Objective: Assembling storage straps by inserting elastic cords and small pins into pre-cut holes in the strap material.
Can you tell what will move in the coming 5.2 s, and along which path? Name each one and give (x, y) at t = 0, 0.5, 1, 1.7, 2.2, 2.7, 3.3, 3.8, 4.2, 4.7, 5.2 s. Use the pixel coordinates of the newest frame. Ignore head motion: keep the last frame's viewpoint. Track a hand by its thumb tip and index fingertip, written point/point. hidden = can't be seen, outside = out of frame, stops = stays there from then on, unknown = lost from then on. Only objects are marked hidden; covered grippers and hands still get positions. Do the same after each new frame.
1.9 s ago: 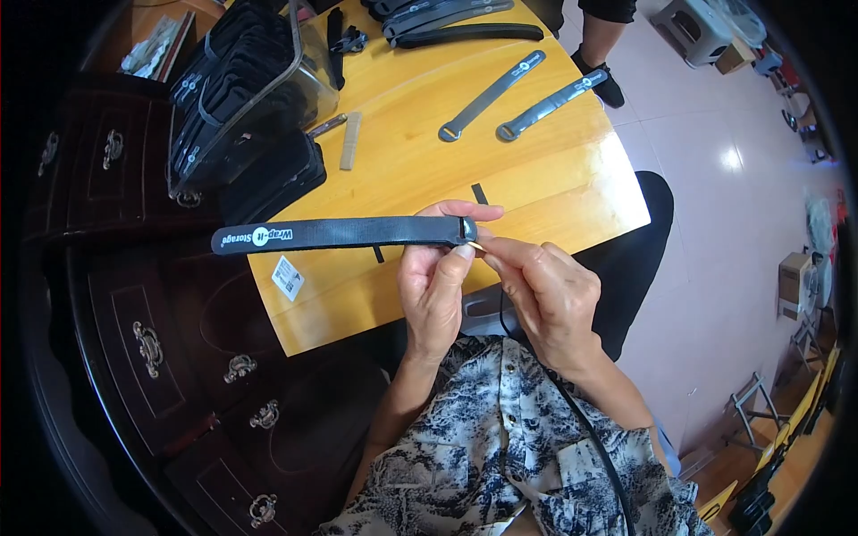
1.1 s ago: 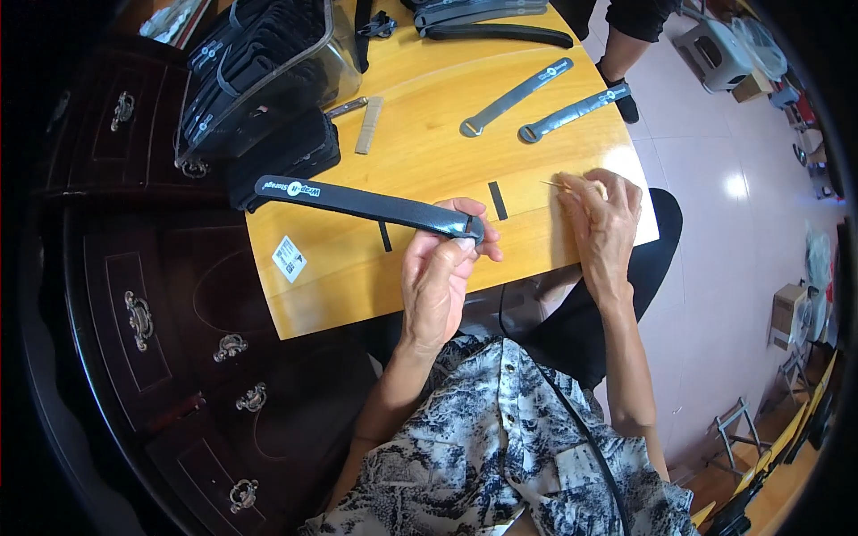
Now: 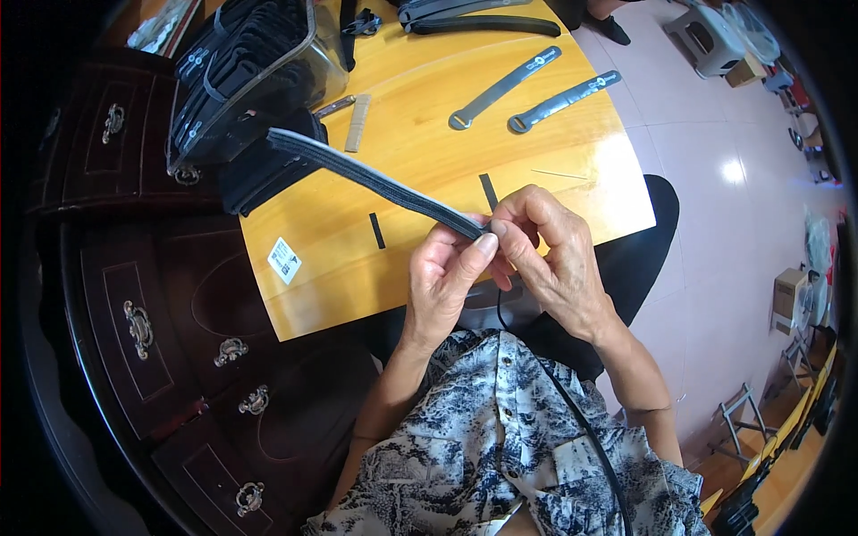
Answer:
stack of gray storage straps: (379, 185) (384, 168) (404, 162) (429, 169) (517, 229) (522, 205) (378, 242) (374, 234) (376, 180) (409, 134) (442, 139)
gray storage strap: hidden hidden hidden hidden (543, 133) (778, 111) (407, 58) (386, 98) stops
wooden toothpick: (560, 174) (560, 174) (560, 174) (560, 174) (560, 174) (560, 174) (560, 174) (560, 174) (550, 170) (591, 200) (598, 212)
left hand: (487, 239)/(491, 217) (453, 240)/(478, 229) (450, 263)/(487, 257) (439, 264)/(460, 219) (511, 281)/(536, 247) (502, 293)/(525, 268) (384, 306)/(403, 281) (379, 296)/(399, 266) (359, 247)/(423, 223) (478, 202)/(495, 175) (551, 180)/(544, 149)
right hand: (500, 228)/(508, 230) (472, 252)/(480, 238) (459, 290)/(459, 236) (440, 297)/(449, 265) (578, 90)/(558, 92) (790, 116)/(788, 110) (433, 80)/(425, 63) (414, 155)/(404, 137) (559, 174)/(559, 160) (596, 208)/(597, 199) (598, 243)/(614, 224)

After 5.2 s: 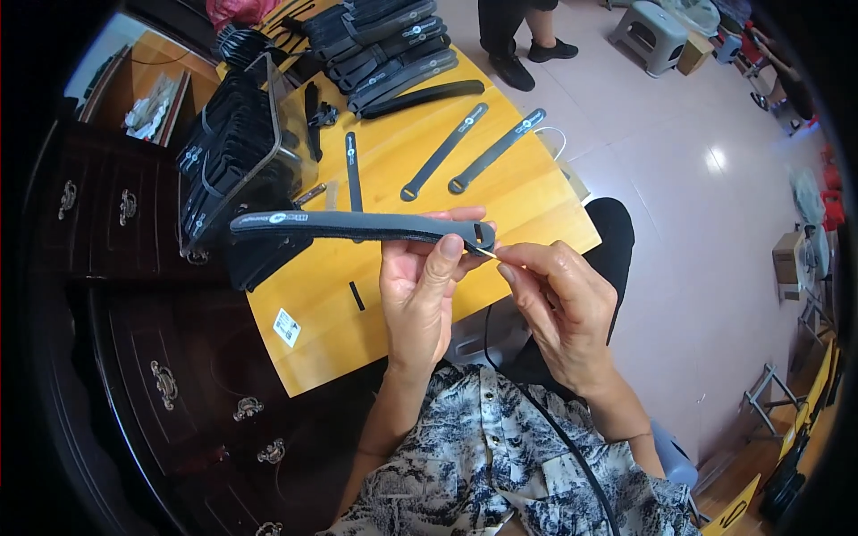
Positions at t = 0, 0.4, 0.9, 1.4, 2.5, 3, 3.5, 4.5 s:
stack of gray storage straps: (365, 225) (339, 249) (323, 258) (325, 298) (314, 282) (325, 289) (345, 323) (359, 318)
wooden toothpick: (487, 252) (467, 256) (456, 258) (450, 259) (416, 262) (425, 265) (433, 267) (447, 262)
left hand: (449, 236)/(446, 212) (435, 245)/(433, 225) (426, 252)/(417, 223) (424, 268)/(409, 244) (420, 262)/(391, 239) (424, 267)/(396, 239) (431, 269)/(400, 252) (432, 265)/(421, 256)
right hand: (506, 276)/(511, 257) (490, 268)/(488, 253) (476, 268)/(474, 254) (465, 267)/(471, 257) (434, 267)/(450, 259) (446, 271)/(449, 263) (448, 275)/(453, 269) (455, 271)/(466, 268)

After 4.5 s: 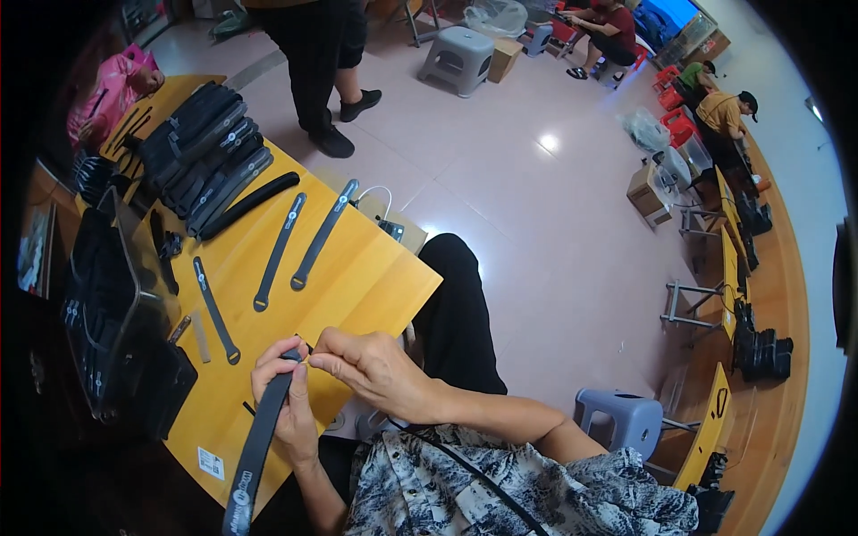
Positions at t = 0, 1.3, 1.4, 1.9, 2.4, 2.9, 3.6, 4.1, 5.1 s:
stack of gray storage straps: (260, 435) (226, 413) (236, 413) (231, 431) (237, 422) (230, 416) (225, 415) (226, 431) (243, 435)
wooden toothpick: (306, 362) hidden hidden hidden hidden (339, 364) (331, 301) stops
left hand: (299, 366)/(286, 362) (278, 373)/(271, 362) (280, 376)/(276, 361) (292, 388)/(278, 367) (313, 384)/(302, 355) (304, 383)/(305, 362) (294, 398)/(302, 376) (302, 408)/(312, 392) (347, 455)/(352, 449)
right hand: (317, 366)/(327, 359) (307, 379)/(284, 366) (309, 381)/(285, 366) (321, 393)/(310, 381) (316, 375)/(313, 373) (349, 357)/(356, 355) (311, 404)/(302, 386) (315, 410)/(316, 397) (349, 446)/(365, 441)

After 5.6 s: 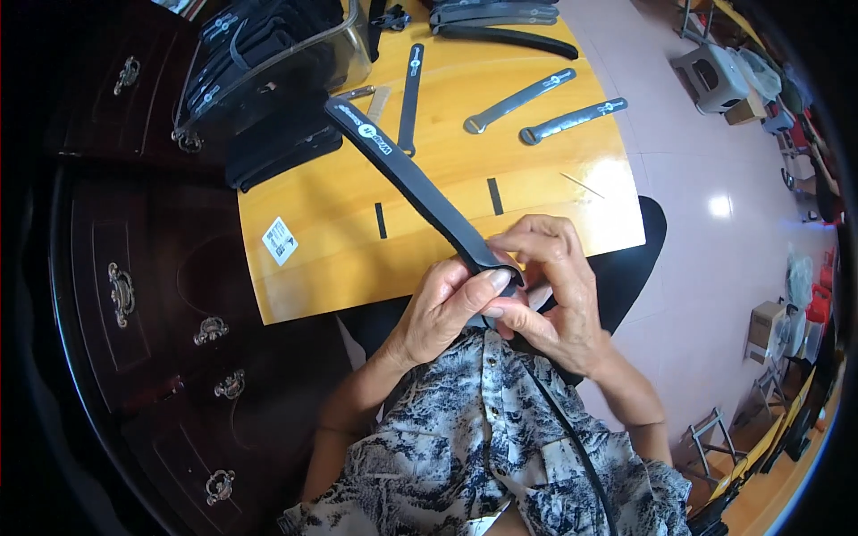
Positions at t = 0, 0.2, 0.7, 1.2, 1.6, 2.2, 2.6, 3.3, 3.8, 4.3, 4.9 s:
stack of gray storage straps: (424, 190) (433, 187) (568, 251) (309, 216) (344, 177) (348, 146) (340, 155) stops
gray storage strap: hidden hidden (636, 167) (784, 169) (712, 297) (613, 291) (461, 306) (452, 251) (439, 214) stops
left hand: (498, 275)/(512, 273) (522, 262)/(543, 262) (538, 334)/(530, 359) (347, 303)/(358, 288) (315, 238)/(315, 226) (319, 201)/(308, 179) (471, 310)/(461, 276) (391, 258)/(397, 242) (372, 235)/(373, 220) (372, 225)/(366, 215) (372, 225)/(366, 217)
right hand: (483, 316)/(500, 260) (532, 271)/(518, 246) (683, 104)/(656, 104) unknown

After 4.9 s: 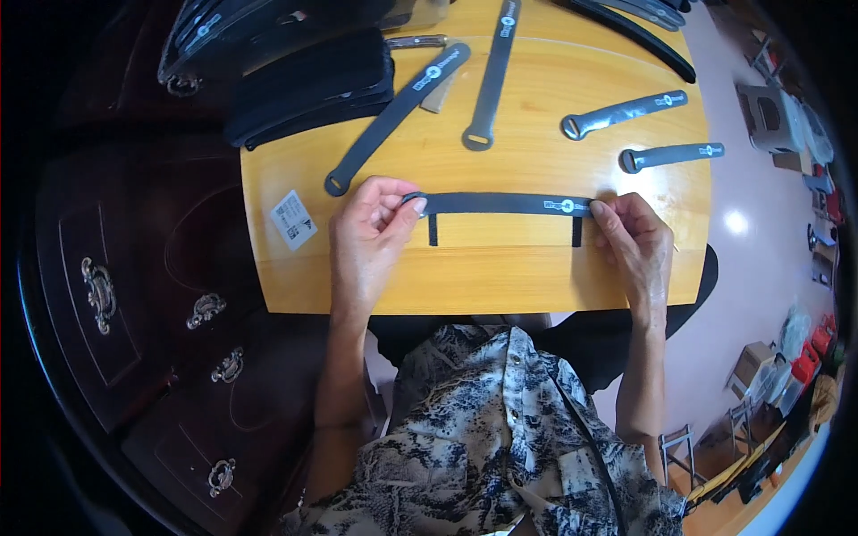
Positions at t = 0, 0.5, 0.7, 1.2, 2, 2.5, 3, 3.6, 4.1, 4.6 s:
gray storage strap: (493, 75) (493, 75) (493, 75) (493, 75) (493, 75) (493, 75) (503, 65) (566, 85) (509, 234) (507, 252)
left hand: (422, 202)/(414, 191) (420, 204)/(413, 194) (420, 204)/(413, 194) (421, 202)/(414, 192) (417, 199)/(412, 189) (507, 245)/(514, 182) (496, 127)/(475, 114) (480, 122)/(472, 114) (442, 230)/(434, 219) (428, 254)/(430, 241)
right hand: (600, 204)/(602, 217) (598, 203)/(602, 219) (595, 204)/(601, 219) (595, 203)/(604, 217) (594, 199)/(604, 206) (541, 194)/(568, 197) (559, 204)/(577, 215) (514, 144)/(519, 123) (564, 241)/(579, 235) (602, 256)/(591, 253)

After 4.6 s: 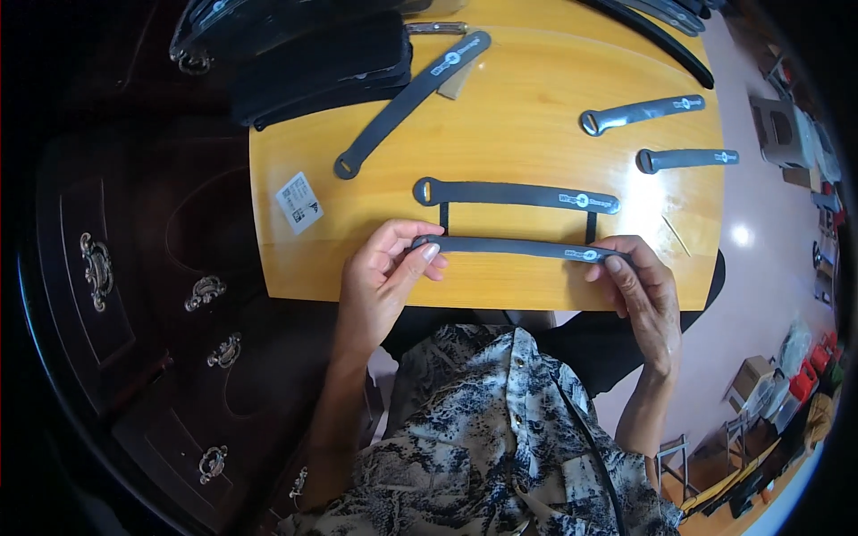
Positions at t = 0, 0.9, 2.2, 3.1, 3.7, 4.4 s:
gray storage strap: (516, 247) (507, 217) (513, 221) (511, 224) (512, 221) (526, 204)
left hand: (433, 247)/(435, 233) (417, 217)/(407, 204) (420, 218)/(408, 207) (409, 222)/(401, 210) (406, 216)/(397, 210) (504, 249)/(513, 182)
right hand: (612, 258)/(601, 254) (626, 226)/(623, 242) (625, 232)/(625, 241) (615, 229)/(618, 246) (616, 222)/(634, 235) (554, 209)/(587, 216)

